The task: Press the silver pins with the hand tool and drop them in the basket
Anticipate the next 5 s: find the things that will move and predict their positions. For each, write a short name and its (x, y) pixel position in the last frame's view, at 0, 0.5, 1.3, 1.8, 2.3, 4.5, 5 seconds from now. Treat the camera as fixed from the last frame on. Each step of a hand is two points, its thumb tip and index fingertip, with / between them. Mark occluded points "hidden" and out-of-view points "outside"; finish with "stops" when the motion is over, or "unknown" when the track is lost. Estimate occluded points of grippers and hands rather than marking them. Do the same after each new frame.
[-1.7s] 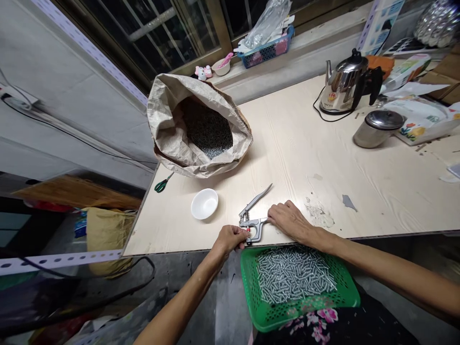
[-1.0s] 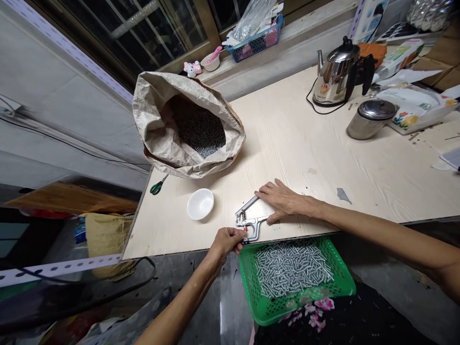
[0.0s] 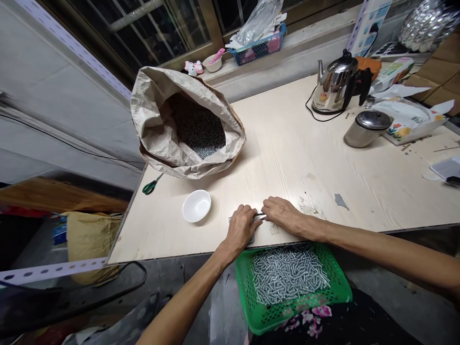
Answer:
silver hand press pliers: (259, 217) (246, 222) (245, 221) (245, 216) (247, 216) hidden hidden
small white bowl: (196, 206) (196, 206) (196, 206) (196, 206) (196, 206) (204, 152) (205, 152)
small silver pin: (241, 237) (239, 237) (239, 233) (251, 239) hidden hidden hidden
left hand: (261, 220)/(258, 217) (232, 214)/(232, 208) (240, 231)/(236, 239) (250, 240)/(252, 243) (253, 254)/(258, 257) (194, 145)/(194, 150) (193, 149)/(195, 152)

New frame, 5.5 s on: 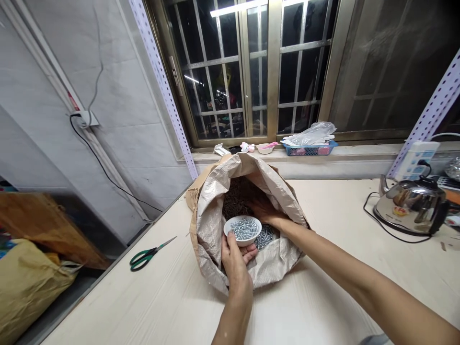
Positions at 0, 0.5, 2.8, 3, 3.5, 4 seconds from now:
small white bowl: (242, 230) (247, 235) (247, 235) (253, 235) outside outside
left hand: (231, 231)/(232, 228) (239, 234)/(231, 231) (238, 240)/(234, 231) (244, 241)/(240, 229) outside outside
right hand: (246, 216)/(246, 209) (249, 199)/(247, 200) unknown

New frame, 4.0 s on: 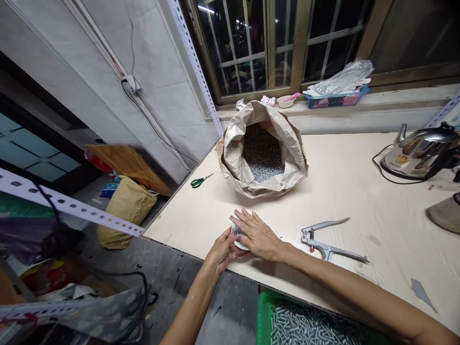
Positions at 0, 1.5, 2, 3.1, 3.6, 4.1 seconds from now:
silver hand press pliers: (323, 246) (302, 247) (299, 252) (292, 262) stops
small white bowl: (239, 237) (247, 227) stops
small silver pin: hidden (300, 258) (306, 262) (305, 274) hidden hidden
left hand: (241, 231)/(239, 223) (304, 259)/(299, 259) (309, 261)/(305, 263) (310, 276)/(302, 282) (323, 302)/(331, 301) (320, 301)/(328, 300)
right hand: (236, 237)/(230, 218) (343, 259)/(334, 254) (346, 261)/(333, 255) (337, 265)/(333, 271) (325, 235)/(321, 238) (320, 226)/(323, 234)

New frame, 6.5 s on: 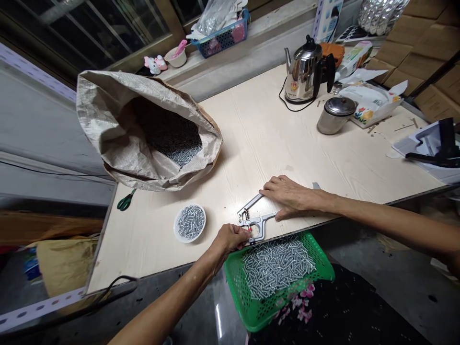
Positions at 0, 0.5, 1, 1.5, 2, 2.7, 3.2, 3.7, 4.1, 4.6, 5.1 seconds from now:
silver hand press pliers: (256, 219) (266, 214) (259, 206) (243, 213) (244, 213) (242, 215) (242, 215) (241, 216) (241, 217) (242, 220) (244, 223)
small silver pin: (250, 233) (245, 231) (239, 229) (234, 227) (236, 225) hidden hidden hidden hidden hidden hidden
small silver pin: hidden hidden hidden hidden hidden hidden hidden (220, 225) (234, 229) (238, 234) (239, 237)
left hand: (258, 232)/(248, 242) (269, 221)/(264, 201) (260, 209)/(258, 209) (223, 225)/(227, 224) (232, 222)/(233, 229) (236, 240)/(238, 244) (192, 218)/(192, 218) (217, 224)/(220, 226) (232, 229)/(235, 231) (240, 230)/(237, 240) (245, 234)/(239, 245)
right hand: (275, 219)/(265, 199) (274, 220)/(265, 202) (263, 205)/(266, 205) (257, 214)/(257, 210) (257, 210)/(260, 213) (255, 210)/(259, 213) (254, 211)/(259, 213) (256, 210)/(258, 214) (257, 213)/(258, 216) (257, 211)/(260, 215) (255, 218)/(247, 200)

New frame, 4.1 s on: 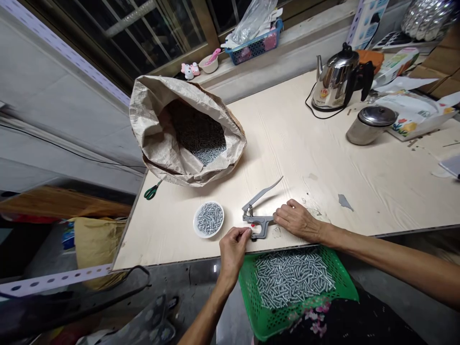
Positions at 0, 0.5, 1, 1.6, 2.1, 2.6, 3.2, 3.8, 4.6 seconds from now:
silver hand press pliers: (259, 219) (260, 222) (262, 226) (263, 226) (264, 225) (274, 219) (277, 212) (264, 221) (268, 202)
small silver pin: (252, 230) (255, 236) (256, 239) (258, 239) (257, 240) hidden hidden (257, 233) (264, 227)
left hand: (250, 229)/(252, 232) (258, 232)/(253, 242) (263, 237)/(256, 248) (263, 238)/(256, 247) (263, 237)/(254, 248) (276, 225)/(275, 202) (278, 215)/(278, 215) (256, 229)/(251, 238) (260, 227)/(257, 228)
right hand: (277, 218)/(276, 220) (277, 216)/(279, 220) (274, 222)/(267, 203) (279, 230)/(270, 203) (278, 228)/(272, 205) (285, 227)/(275, 206) (281, 211)/(284, 213) (280, 222)/(277, 218) (287, 207)/(283, 208)

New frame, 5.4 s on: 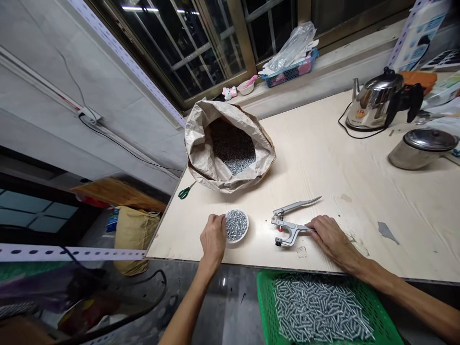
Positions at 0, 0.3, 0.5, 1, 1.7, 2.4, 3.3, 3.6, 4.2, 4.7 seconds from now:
silver hand press pliers: (289, 226) (288, 226) (288, 226) (286, 229) (286, 232) (286, 240) stops
small silver pin: hidden hidden hidden (241, 219) (280, 242) (281, 253) stops
left hand: (224, 219)/(226, 217) (221, 220)/(223, 224) (219, 221)/(222, 224) (242, 221)/(241, 221) (281, 241)/(278, 243) (284, 251)/(276, 260) (287, 253)/(280, 259) (287, 253)/(280, 260) (285, 252)/(278, 261) (282, 248)/(280, 255)
right hand: (309, 230)/(306, 230) (308, 230)/(305, 231) (308, 230)/(305, 231) (306, 230)/(304, 231) (309, 232)/(302, 232) (304, 235)/(307, 241) (304, 235)/(308, 239) (303, 239)/(305, 235) (306, 244)/(294, 209) (311, 243)/(305, 223)

